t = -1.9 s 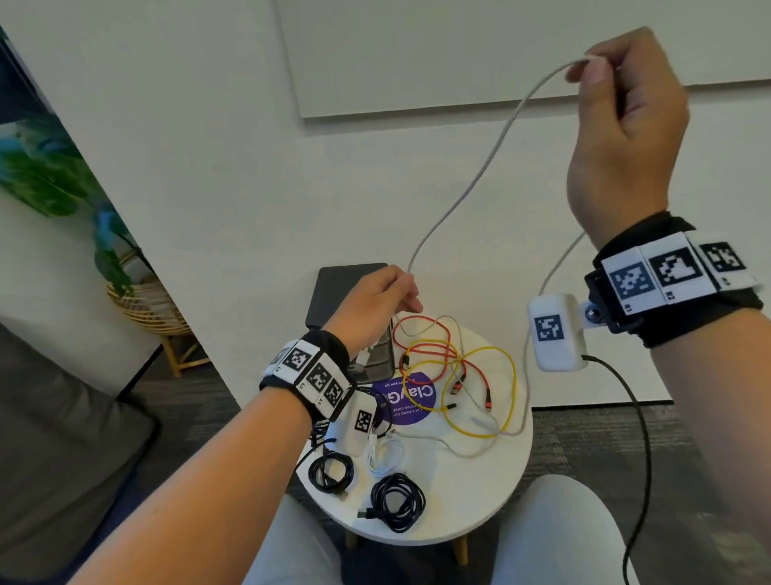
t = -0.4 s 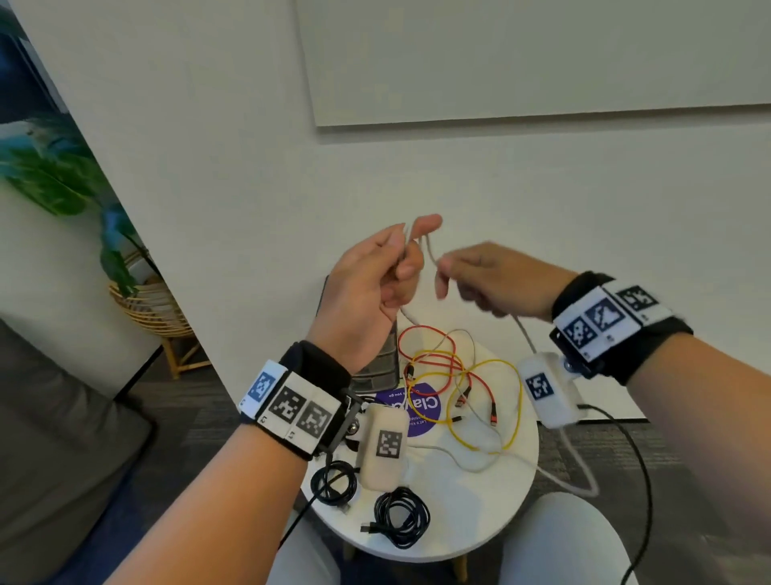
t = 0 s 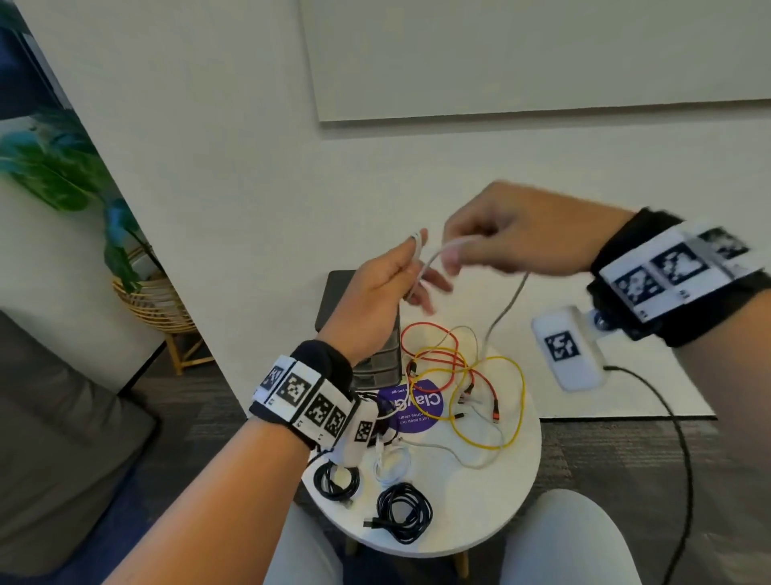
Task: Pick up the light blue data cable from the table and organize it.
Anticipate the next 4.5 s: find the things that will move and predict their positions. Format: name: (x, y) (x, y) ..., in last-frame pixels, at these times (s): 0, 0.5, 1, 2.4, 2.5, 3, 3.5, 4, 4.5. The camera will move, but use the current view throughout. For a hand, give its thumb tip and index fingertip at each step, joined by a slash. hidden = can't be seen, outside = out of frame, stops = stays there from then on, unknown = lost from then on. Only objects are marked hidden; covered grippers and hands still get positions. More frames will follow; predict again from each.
light blue data cable: (443, 250) (400, 261) (439, 264) (410, 343) (412, 342) (425, 333) (420, 342) (422, 361) (421, 365)
left hand: (409, 264)/(427, 245) (397, 228)/(411, 215) (422, 262)/(454, 264) (392, 314)/(414, 320) (392, 316)/(423, 323) (391, 316)/(418, 326) (400, 319)/(426, 335) (400, 330)/(407, 304) (400, 339)/(422, 339)
right hand: (444, 259)/(456, 276) (424, 309)/(434, 333) (459, 241)/(477, 258) (406, 311)/(419, 324) (408, 311)/(420, 324) (425, 297)/(435, 320) (418, 304)/(407, 302) (408, 311)/(400, 320) (439, 335)/(435, 347)

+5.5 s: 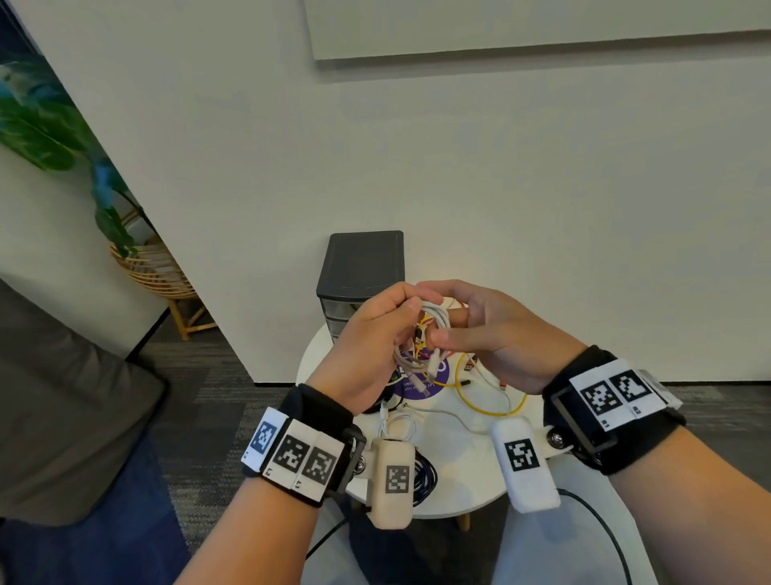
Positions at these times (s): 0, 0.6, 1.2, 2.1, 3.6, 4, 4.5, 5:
light blue data cable: (424, 338) (404, 315) (395, 298) (434, 291) (416, 305) (415, 309) (415, 332) (419, 335)
left hand: (414, 300)/(440, 305) (384, 290)/(406, 281) (378, 274)/(390, 269) (422, 254)/(440, 264) (421, 311)/(429, 281) (433, 327)/(432, 290) (429, 348)/(429, 311) (405, 309)/(425, 310)
right hand: (429, 337)/(414, 293) (414, 364)/(439, 336) (433, 346)/(440, 346) (431, 305)/(453, 269) (423, 292)/(427, 288) (428, 296)/(434, 294) (433, 330)/(433, 321) (431, 329)/(426, 326)

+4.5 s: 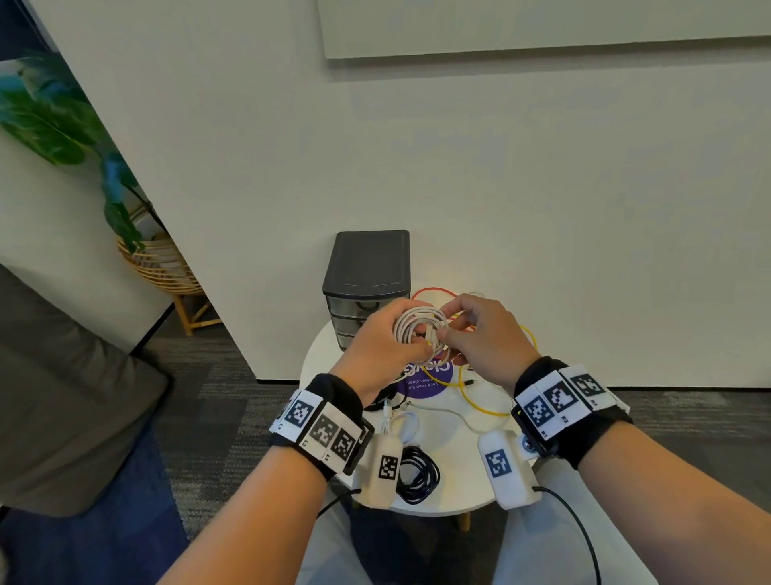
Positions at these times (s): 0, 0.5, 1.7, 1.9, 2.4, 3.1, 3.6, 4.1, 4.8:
light blue data cable: (420, 330) (424, 333) (443, 378) (433, 353) (421, 345) (423, 334) (420, 337) (427, 343) (420, 337)
left hand: (434, 346)/(435, 310) (411, 307)/(431, 309) (441, 359)/(448, 354) (430, 331)/(442, 328) (421, 324)/(441, 313) (422, 311)/(440, 298) (421, 312)/(443, 285) (420, 308)/(443, 300) (426, 309)/(437, 309)
right hand: (438, 328)/(438, 320) (437, 328)/(432, 325) (450, 375)/(443, 367) (448, 348)/(441, 348) (451, 343)/(445, 352) (441, 316)/(434, 316) (434, 317)/(431, 343) (440, 318)/(423, 343) (417, 355)/(409, 349)

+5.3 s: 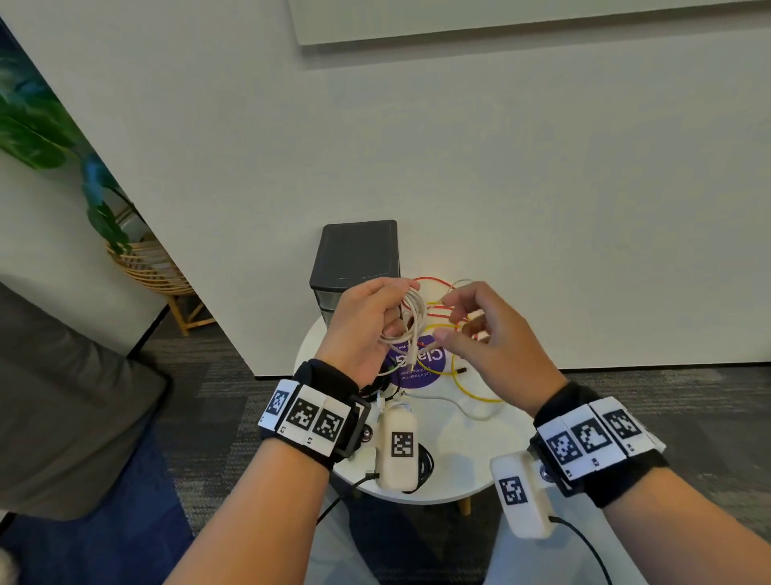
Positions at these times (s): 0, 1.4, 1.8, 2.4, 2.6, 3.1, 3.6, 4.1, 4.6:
light blue data cable: (407, 320) (441, 300) (421, 320) (420, 335) (424, 314) (438, 292) (446, 293) (449, 301) (430, 302)
left hand: (399, 287)/(416, 292) (414, 266)/(431, 268) (404, 292)/(422, 292) (413, 303)/(421, 305) (418, 304)/(416, 307) (416, 294)/(403, 308) (424, 287)/(423, 305) (410, 301)/(403, 316) (414, 298)/(428, 318)
right hand: (437, 335)/(442, 309) (437, 290)/(432, 287) (441, 308)/(423, 318) (441, 346)/(456, 350) (444, 321)/(456, 331) (467, 292)/(472, 306) (478, 282)/(479, 299) (485, 292)/(492, 305) (461, 301)/(464, 306)

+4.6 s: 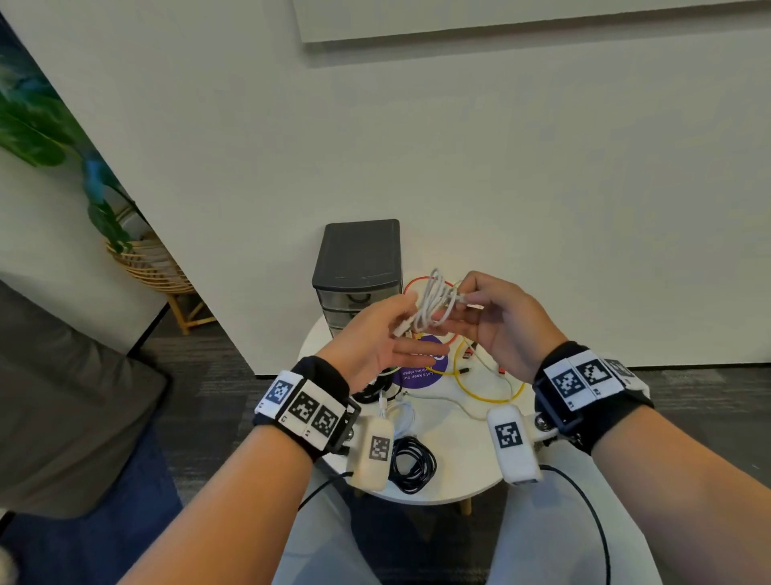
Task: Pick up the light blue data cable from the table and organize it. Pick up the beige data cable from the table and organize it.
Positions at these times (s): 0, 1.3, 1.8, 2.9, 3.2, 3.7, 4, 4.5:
light blue data cable: (434, 302) (454, 429) stops
beige data cable: (492, 388) (492, 388) (488, 360) (443, 119) (400, 138) (392, 102) (400, 74) (357, 119)
left hand: (417, 297)/(431, 318) (431, 397)/(435, 382) (443, 335)/(436, 343) (378, 165)/(396, 192) (326, 114)/(337, 81) (368, 160)/(373, 97) (359, 157)/(413, 117) (331, 66)/(359, 66)
right hand: (465, 301)/(468, 306) (473, 394)/(483, 403) (498, 368)/(491, 357) (439, 134)/(446, 154) (420, 196)/(429, 216) (402, 107)/(416, 138) (405, 64)/(420, 87) (395, 176)/(405, 205)

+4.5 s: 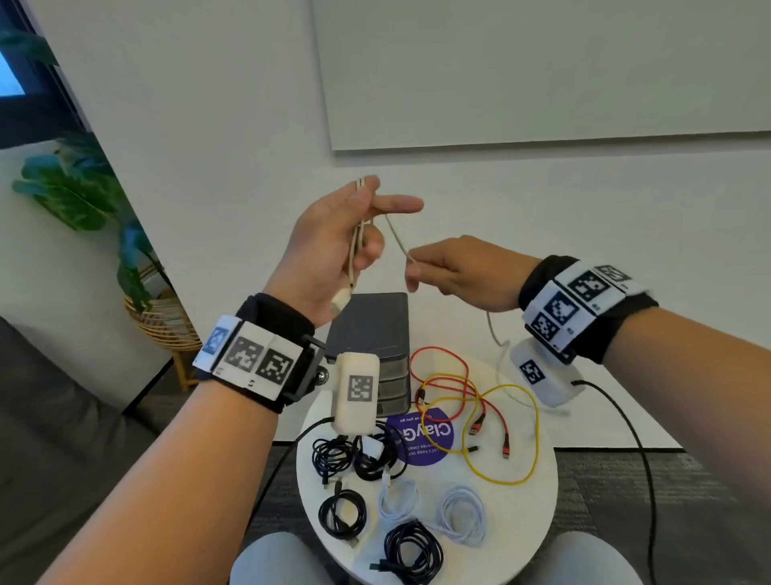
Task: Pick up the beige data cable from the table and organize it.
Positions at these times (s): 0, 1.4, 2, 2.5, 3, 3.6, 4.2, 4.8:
beige data cable: (385, 235) (403, 292) (434, 279) (411, 277) (413, 298) (401, 294) (416, 344) (428, 324)
left hand: (364, 186)/(385, 184) (404, 264)/(405, 240) (424, 250)/(461, 271) (404, 235)/(432, 232) (414, 268)/(438, 289) (406, 264)/(412, 245) (438, 301)/(456, 339) (403, 288)/(426, 297)
right hand: (410, 268)/(418, 291) (421, 330)/(457, 339) (468, 223)/(497, 235) (444, 266)/(459, 293) (431, 270)/(454, 280) (415, 335)/(421, 345) (414, 319)/(412, 295) (423, 286)/(420, 292)

